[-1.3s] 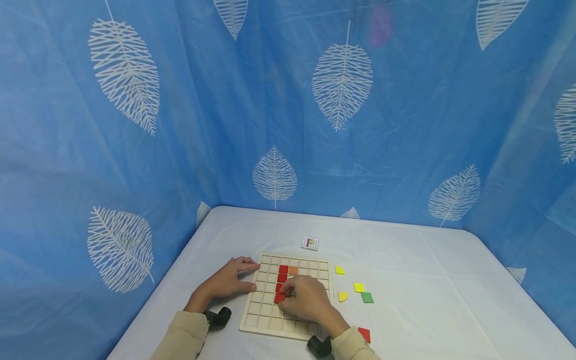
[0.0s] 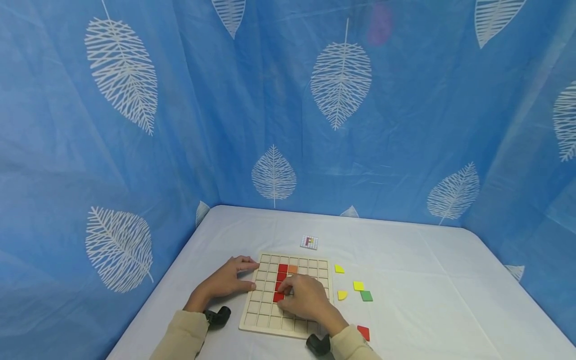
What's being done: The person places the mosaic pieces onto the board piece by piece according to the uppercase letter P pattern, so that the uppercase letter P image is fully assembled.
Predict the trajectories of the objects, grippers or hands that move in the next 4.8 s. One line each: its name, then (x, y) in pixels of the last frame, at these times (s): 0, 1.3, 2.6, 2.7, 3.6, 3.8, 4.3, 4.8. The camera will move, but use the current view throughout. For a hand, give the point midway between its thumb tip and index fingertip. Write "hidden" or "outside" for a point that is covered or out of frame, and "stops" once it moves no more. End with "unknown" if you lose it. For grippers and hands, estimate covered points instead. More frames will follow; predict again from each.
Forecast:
right hand: (279, 302) (290, 286) (351, 279) (355, 282) (369, 315) (367, 319) (365, 330) (366, 333)

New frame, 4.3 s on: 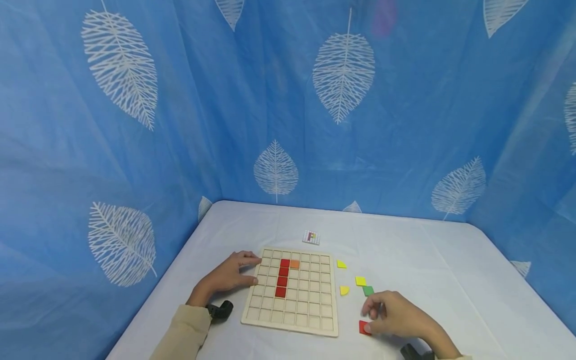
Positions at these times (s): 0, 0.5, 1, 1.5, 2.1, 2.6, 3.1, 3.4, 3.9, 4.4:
red square tile: (364, 327) (364, 327) (365, 327) (365, 327) (365, 327) (365, 326) (367, 322) (365, 314) (355, 297) (339, 283)
right hand: (367, 326) (367, 329) (369, 332) (371, 334) (370, 333) (370, 333) (371, 329) (367, 321) (359, 303) (342, 289)

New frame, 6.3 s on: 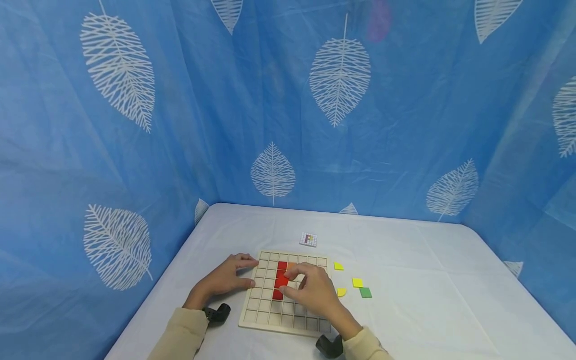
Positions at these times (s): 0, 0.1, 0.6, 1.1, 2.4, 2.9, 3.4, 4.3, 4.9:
red square tile: (283, 283) (282, 285) (278, 295) (278, 300) (277, 306) stops
right hand: (283, 285) (283, 287) (278, 298) (278, 306) (276, 310) (276, 309) (275, 311) (289, 293) (329, 268)

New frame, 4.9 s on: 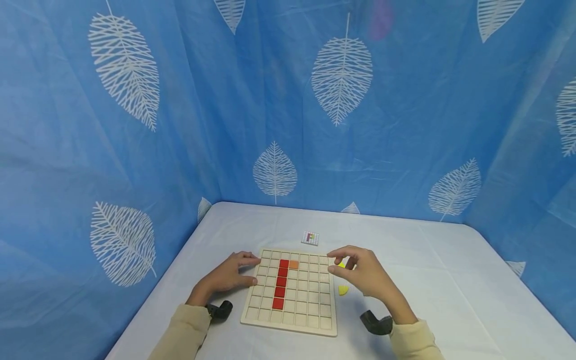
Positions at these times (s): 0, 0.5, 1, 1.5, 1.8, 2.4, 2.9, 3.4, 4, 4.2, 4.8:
green square tile: (367, 291) (367, 291) (367, 291) (367, 291) (367, 291) (367, 291) (368, 291) (368, 291) (366, 284) (364, 282) (349, 264)
right hand: (330, 266) (352, 266) (366, 273) (369, 285) (371, 292) (372, 295) (372, 295) (372, 294) (369, 290) (367, 287) (353, 272)

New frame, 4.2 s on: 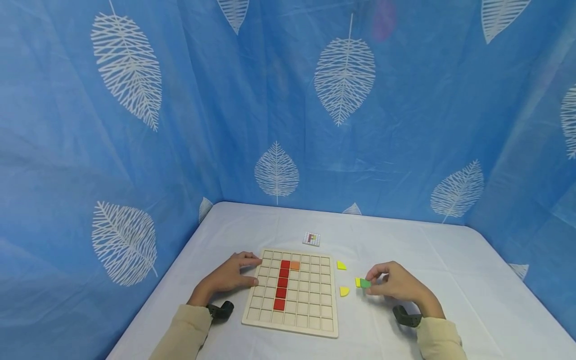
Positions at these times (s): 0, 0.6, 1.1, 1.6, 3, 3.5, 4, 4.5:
green square tile: (365, 283) (351, 265) (333, 250) (321, 244) (296, 280) stops
right hand: (368, 288) (355, 273) (337, 256) (324, 250) (298, 285) (297, 287) stops

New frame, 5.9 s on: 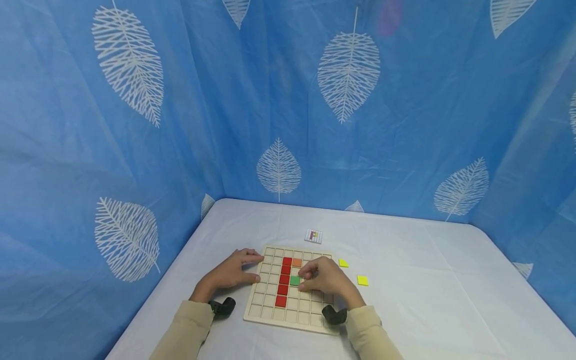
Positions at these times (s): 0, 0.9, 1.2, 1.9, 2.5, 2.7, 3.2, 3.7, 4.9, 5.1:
right hand: (300, 284) (313, 268) (319, 265) (339, 266) (347, 276) (348, 282) (348, 291) stops

